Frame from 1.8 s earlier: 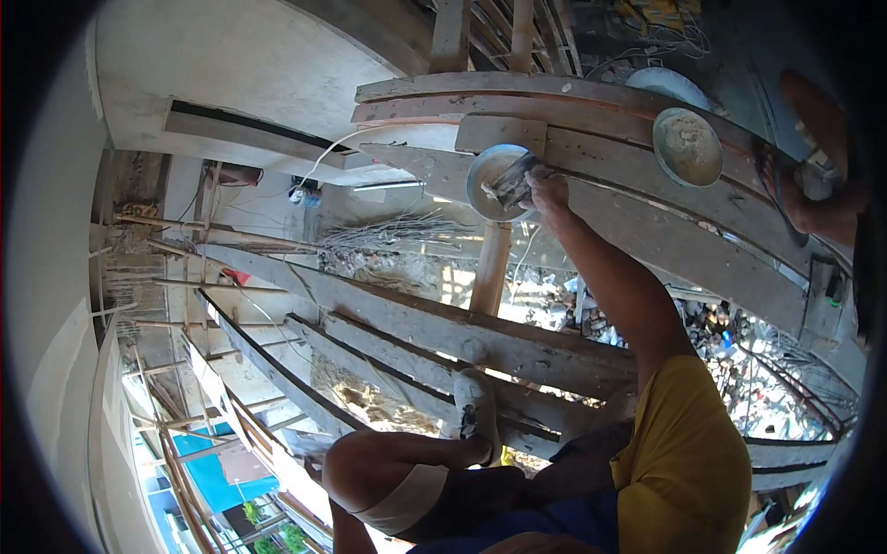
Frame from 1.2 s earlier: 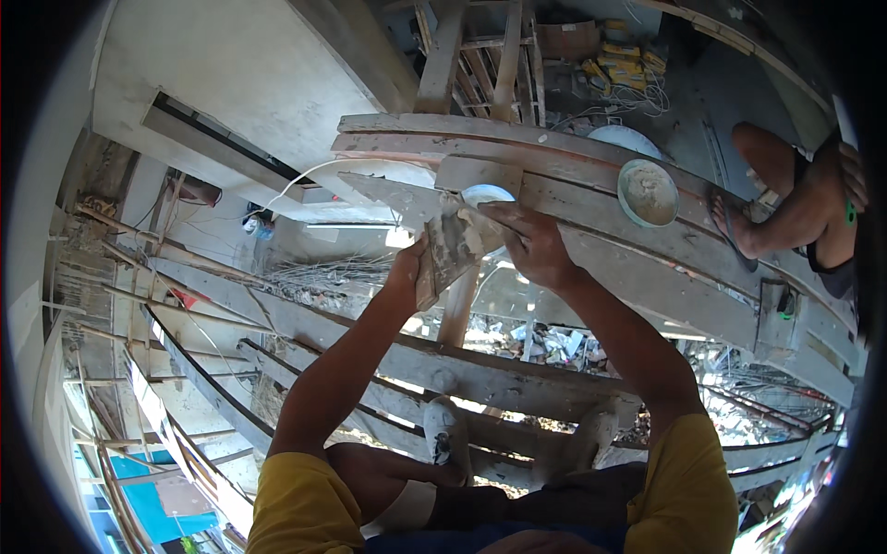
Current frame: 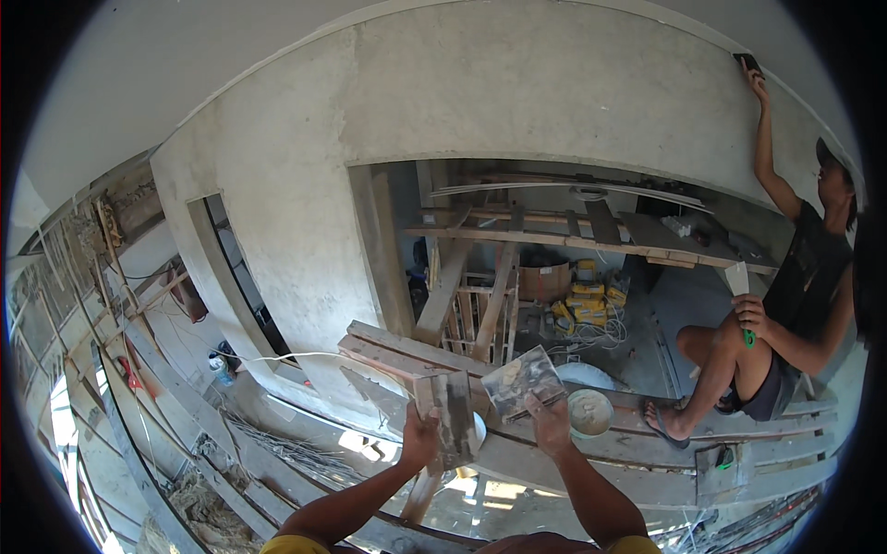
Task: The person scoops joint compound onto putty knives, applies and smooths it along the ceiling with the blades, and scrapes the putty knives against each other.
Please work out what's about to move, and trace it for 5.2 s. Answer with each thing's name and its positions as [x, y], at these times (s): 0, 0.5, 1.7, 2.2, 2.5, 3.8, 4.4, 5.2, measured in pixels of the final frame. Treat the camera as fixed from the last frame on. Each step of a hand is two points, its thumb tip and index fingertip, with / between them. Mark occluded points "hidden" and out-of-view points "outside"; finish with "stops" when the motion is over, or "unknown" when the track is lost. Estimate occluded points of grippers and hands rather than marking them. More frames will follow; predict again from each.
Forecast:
wide putty knife with wooden grip: [449, 415] [460, 411] [459, 390] [440, 400] [443, 404] [455, 362] [369, 46] outside
putty knife with black grip: [523, 382] [507, 415] [526, 389] [509, 384] [500, 386] [538, 343] [561, 374] hidden
left hand: [440, 420]/[440, 408] [439, 395]/[464, 396] [451, 419]/[460, 404] [422, 384]/[442, 385] [423, 388]/[444, 387] [447, 330]/[448, 334] [358, 36]/[339, 35] outside
right hand: [534, 400]/[530, 379] [511, 432]/[504, 409] [541, 390]/[527, 367] [509, 400]/[501, 378] [502, 402]/[492, 384] [551, 365]/[532, 338] [576, 380]/[576, 356] unknown

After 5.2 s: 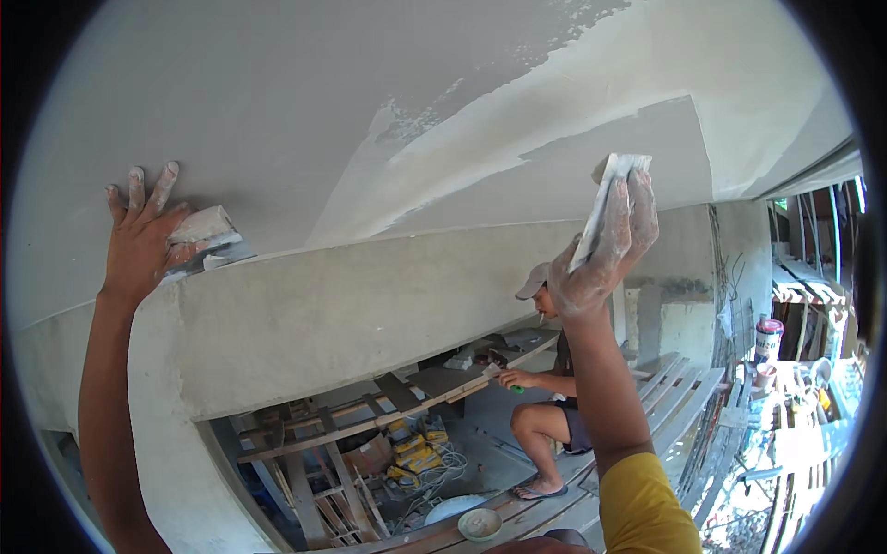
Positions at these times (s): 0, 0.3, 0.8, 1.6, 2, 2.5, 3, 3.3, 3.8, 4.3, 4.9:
wide putty knife with wooden grip: [205, 242] [212, 240] [203, 246] [202, 252] [198, 255] [204, 256] [207, 254] [206, 254] [206, 260] stops
putty knife with black grip: [607, 208] [609, 97] [530, 66] [552, 64] [590, 50] [608, 53] [531, 75] [470, 119] [434, 188] [528, 66] [566, 53]
left hand: [193, 244]/[176, 209] [197, 247]/[182, 214] [199, 248]/[180, 214] [201, 248]/[178, 216] [201, 253]/[181, 220] [203, 253]/[181, 220] [202, 250]/[181, 212] [198, 253]/[176, 214] [204, 250]/[175, 213] stops
right hand: [590, 214]/[620, 178] [569, 106]/[624, 67] [510, 98]/[525, 48] [533, 80]/[547, 18] [571, 86]/[604, 14] [590, 75]/[612, 7] [519, 113]/[513, 39] [464, 139]/[445, 93] [442, 200]/[417, 158] [516, 103]/[502, 47] [585, 73]/[589, 11]

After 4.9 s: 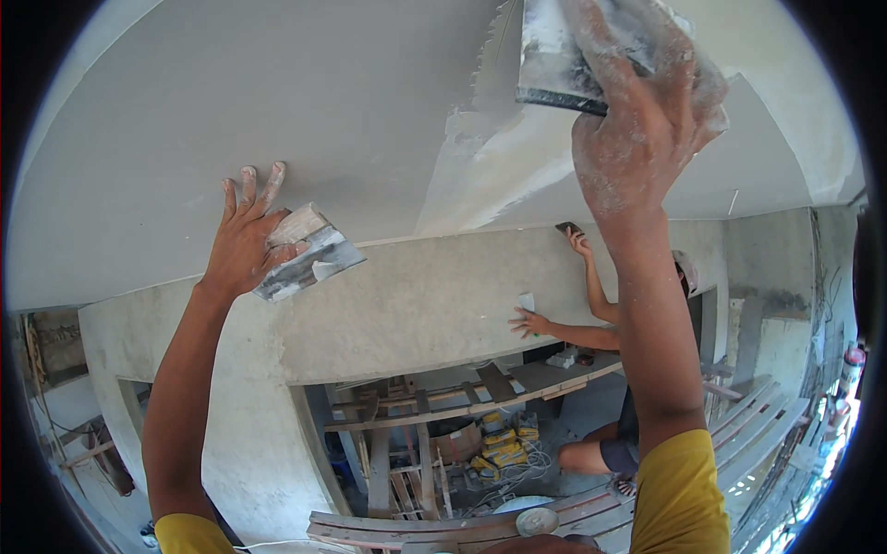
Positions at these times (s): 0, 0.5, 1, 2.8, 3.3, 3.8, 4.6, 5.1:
putty knife with black grip: [596, 53] [530, 135] [504, 196] [630, 65] [516, 191] [515, 165] [511, 148] [486, 225]
right hand: [622, 71]/[604, 2] [538, 158]/[499, 110] [515, 206]/[483, 173] [651, 58]/[657, 3] [529, 203]/[503, 167] [536, 172]/[505, 141] [522, 162]/[492, 130] [497, 237]/[473, 209]

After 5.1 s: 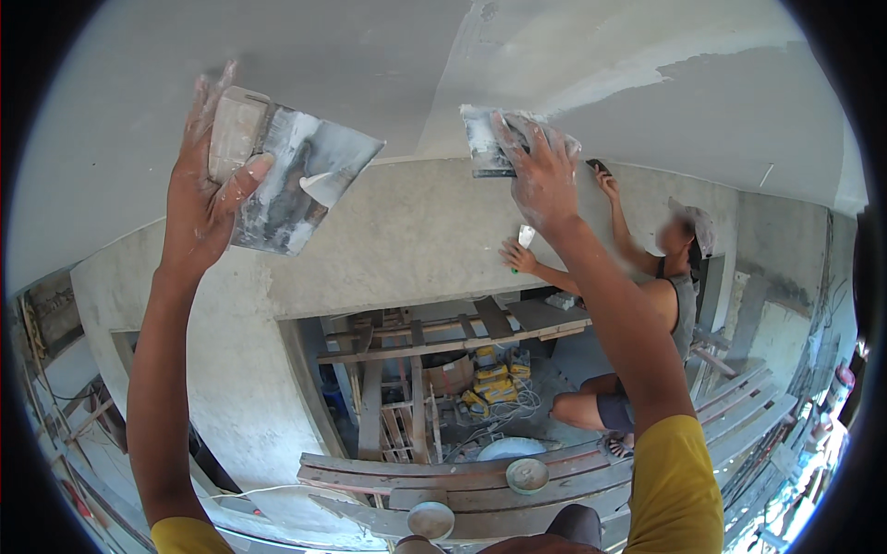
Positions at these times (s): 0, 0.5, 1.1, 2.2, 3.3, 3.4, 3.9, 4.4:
wide putty knife with wooden grip: [288, 172] [468, 351] [475, 325] [291, 144] [296, 146] stops
putty knife with black grip: [513, 143] [526, 337] [527, 374] hidden hidden hidden outside [544, 59]
left hand: [265, 158]/[252, 134] [448, 310]/[465, 321] [462, 305]/[443, 296] [274, 127]/[237, 112] [271, 129]/[242, 108] [273, 132]/[239, 114] [266, 140]/[244, 112] [270, 128]/[241, 98]
right hand: [525, 160]/[498, 121] [533, 355]/[512, 328] [537, 389]/[511, 361] unknown

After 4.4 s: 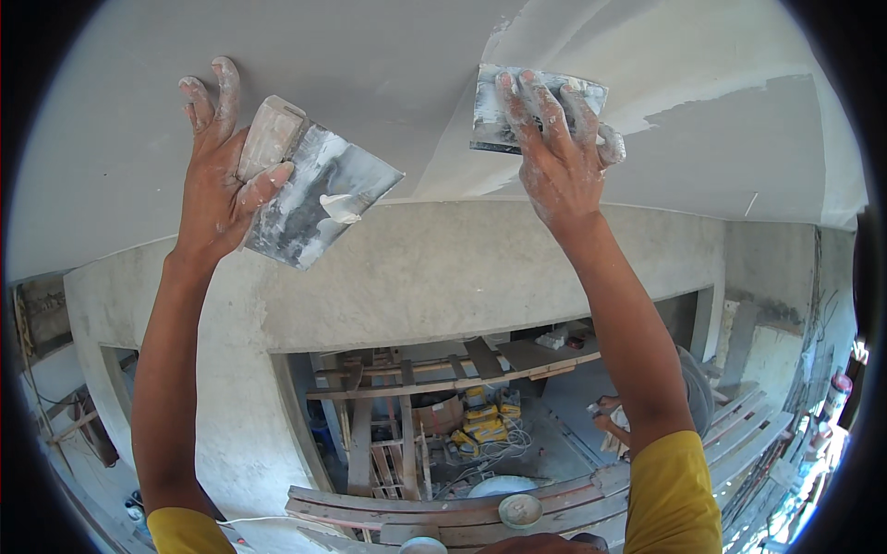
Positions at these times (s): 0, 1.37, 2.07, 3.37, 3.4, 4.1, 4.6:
putty knife with black grip: [536, 111] [749, 2] [606, 104] [601, 141] [611, 148] [553, 155] [688, 68]
left hand: [292, 165]/[262, 132] [281, 164]/[257, 133] [286, 166]/[258, 136] [286, 162]/[256, 112] stops

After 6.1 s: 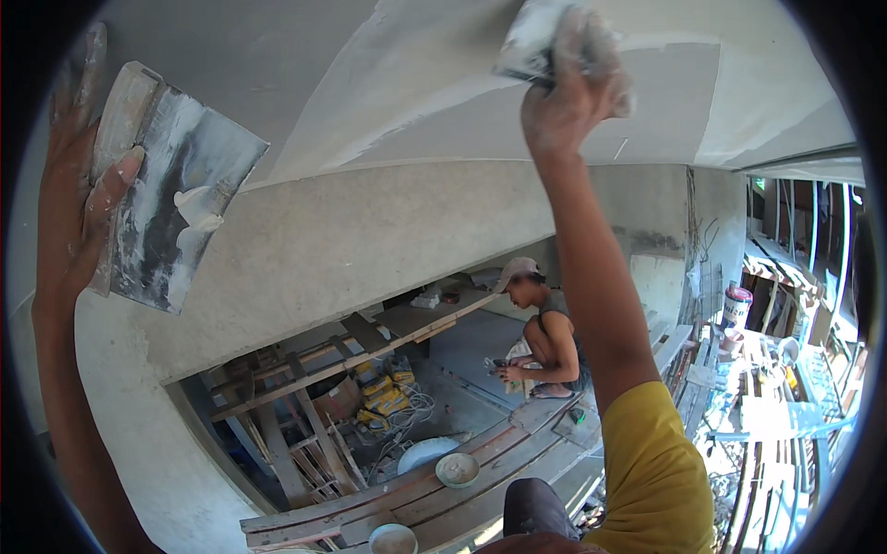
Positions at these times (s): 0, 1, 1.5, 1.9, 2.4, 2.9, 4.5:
putty knife with black grip: [543, 42] hidden [431, 92] [775, 31] [432, 120] [524, 53] [592, 67]
left hand: [128, 156]/[106, 97] [124, 161]/[102, 131] [137, 150]/[108, 115] [125, 155]/[96, 109] [131, 168]/[108, 103] [123, 169]/[107, 96] unknown

